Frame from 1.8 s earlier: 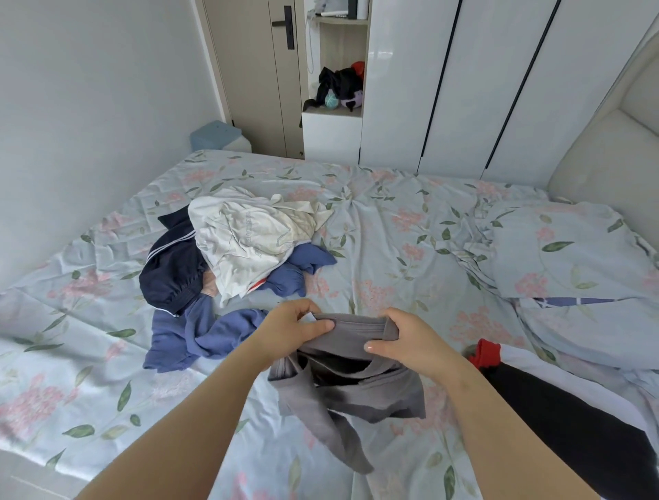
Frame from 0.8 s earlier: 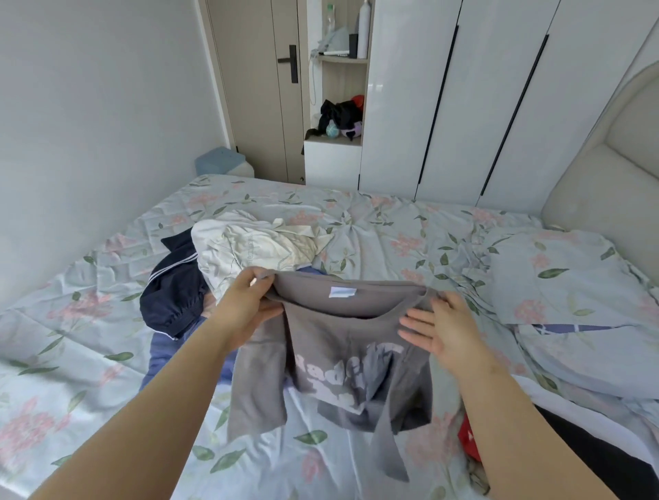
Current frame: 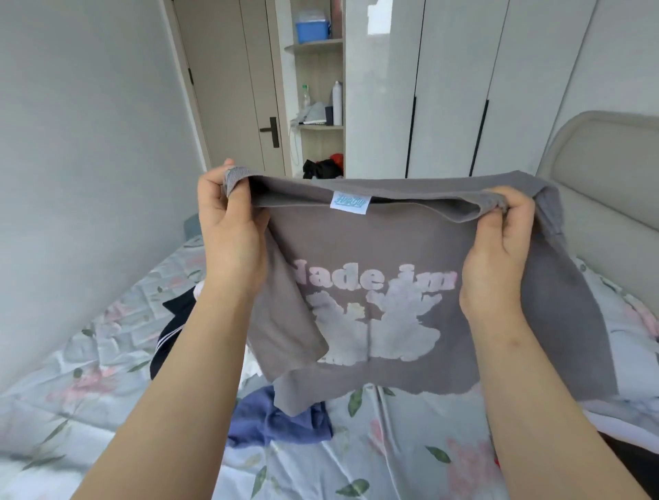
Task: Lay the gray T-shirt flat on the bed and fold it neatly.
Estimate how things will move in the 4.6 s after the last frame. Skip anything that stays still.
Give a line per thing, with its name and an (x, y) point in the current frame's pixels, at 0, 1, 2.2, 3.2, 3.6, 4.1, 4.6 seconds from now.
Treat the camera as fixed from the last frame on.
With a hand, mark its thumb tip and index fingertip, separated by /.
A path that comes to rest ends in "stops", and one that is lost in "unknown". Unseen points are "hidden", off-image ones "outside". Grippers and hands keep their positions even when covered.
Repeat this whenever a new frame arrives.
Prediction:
gray printed T-shirt: (386, 294) (376, 415) (354, 446) (371, 459) (380, 442) (383, 442) (385, 444)
left hand: (249, 178)/(244, 177) (337, 317)/(330, 309) (283, 370)/(283, 371) (384, 414)/(375, 395) (399, 382)/(390, 373) (412, 373)/(413, 353) (412, 373)/(408, 370)
right hand: (487, 212)/(483, 195) (421, 327)/(429, 318) (336, 429)/(361, 420) (445, 427)/(456, 432) (468, 380)/(474, 378) (475, 402)/(482, 401) (466, 413)/(479, 403)

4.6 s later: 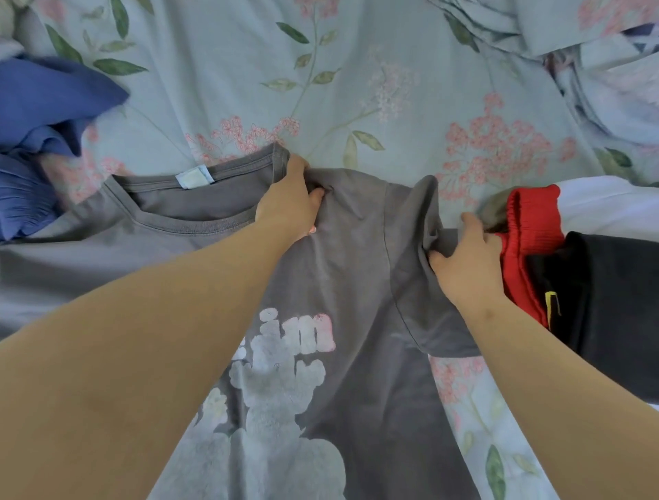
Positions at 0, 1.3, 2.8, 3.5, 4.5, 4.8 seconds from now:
gray printed T-shirt: (273, 356) (242, 389) (195, 331) (182, 361) outside outside
left hand: (317, 183)/(308, 177) (329, 355)/(311, 295) (175, 452)/(165, 406) (98, 454)/(110, 450) outside outside
right hand: (432, 248)/(457, 217) (517, 291)/(533, 296) (266, 439)/(266, 382) (318, 415)/(316, 403) outside outside

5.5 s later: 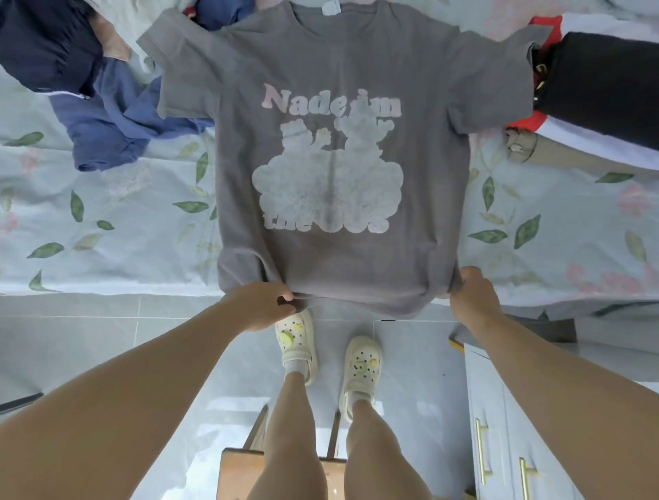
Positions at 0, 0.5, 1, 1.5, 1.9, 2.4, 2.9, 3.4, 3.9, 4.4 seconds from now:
gray printed T-shirt: (335, 155) (337, 149) (330, 152) (312, 150) (315, 157) (313, 156) (300, 142) (296, 124) (311, 121) (305, 121)
left hand: (295, 302)/(293, 292) (289, 279)/(289, 282) (238, 247)/(226, 247) (206, 251)/(185, 265) (207, 277)/(188, 279) (218, 257)/(199, 259) (196, 222)/(186, 221) (174, 95)/(169, 92) (170, 58)/(177, 86) (193, 69)/(195, 91)
right hand: (456, 284)/(457, 283) (502, 311)/(497, 312) (326, 265)/(340, 239) (307, 278)/(346, 240) (304, 282)/(345, 241) (302, 255)/(326, 224) (274, 197)/(279, 165) (265, 102)/(272, 77) (264, 102)/(267, 94) (258, 95)/(264, 94)

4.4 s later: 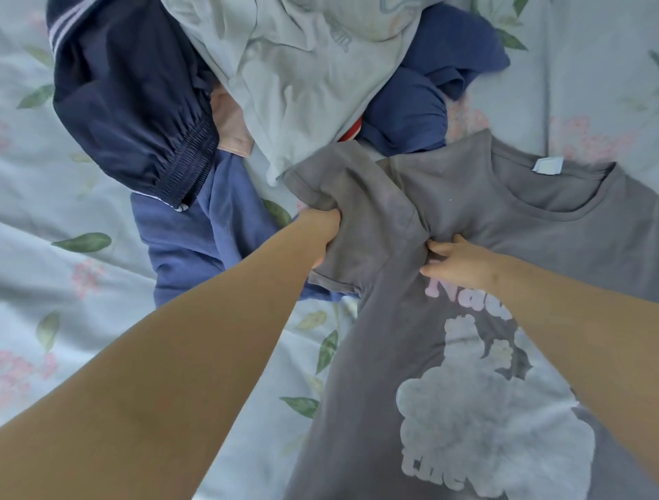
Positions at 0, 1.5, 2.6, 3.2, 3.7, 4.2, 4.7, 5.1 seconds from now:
gray printed T-shirt: (494, 345) (521, 373) (513, 346) (545, 370) (608, 399) (532, 368) (559, 369) (573, 375)
left hand: (342, 202)/(324, 211) (475, 307)/(450, 270) (449, 185)/(445, 161) (576, 342)/(575, 295) (583, 278)/(535, 242) (590, 306)/(587, 278) outside/(635, 290) (649, 296)/(633, 280)
right hand: (421, 264)/(417, 245) (596, 355)/(587, 330) (528, 273)/(520, 263) outside outside outside (655, 409)/outside outside

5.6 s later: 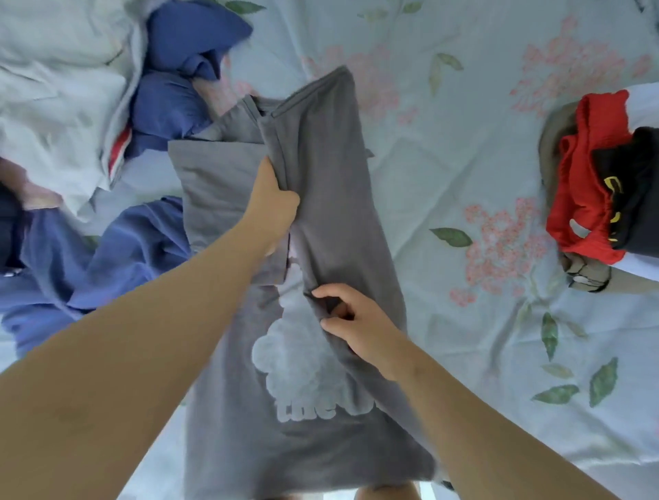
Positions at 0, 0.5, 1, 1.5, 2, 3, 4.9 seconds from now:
gray printed T-shirt: (304, 289) (268, 290) (271, 298) (260, 327) (260, 329) (268, 342) (233, 221)
left hand: (289, 198)/(290, 161) (191, 209)/(186, 174) (232, 340)/(240, 323) (207, 417)/(206, 385) (182, 437)/(184, 435) outside/(232, 489) (159, 207)/(146, 199)
right hand: (322, 316)/(307, 293) (223, 341)/(229, 321) (280, 438)/(301, 437) outside (347, 452)/(356, 433) (345, 497)/(349, 480) (314, 191)/(357, 169)

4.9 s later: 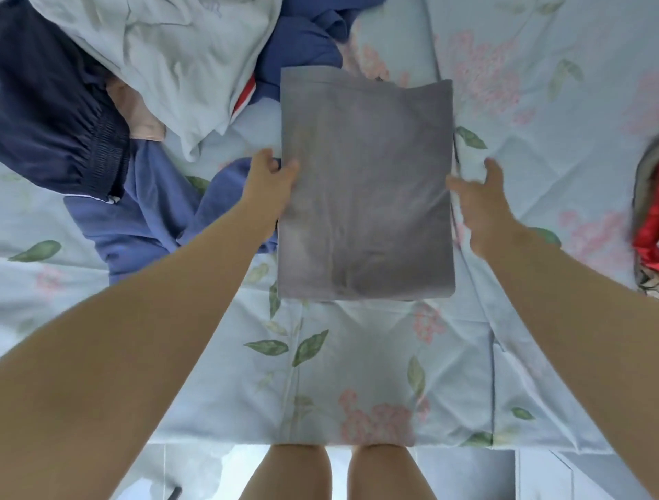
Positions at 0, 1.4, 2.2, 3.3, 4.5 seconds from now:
gray printed T-shirt: (366, 188) (382, 297) (385, 293) (488, 483) (424, 372)
left hand: (293, 161)/(268, 150) (329, 240)/(302, 239) (344, 309)/(327, 300) (407, 456)/(382, 439) (351, 401)/(333, 378)
right hand: (447, 172)/(483, 159) (451, 256)/(458, 251) (435, 320)/(437, 308) (626, 490)/(625, 493) (516, 430)/(508, 416)

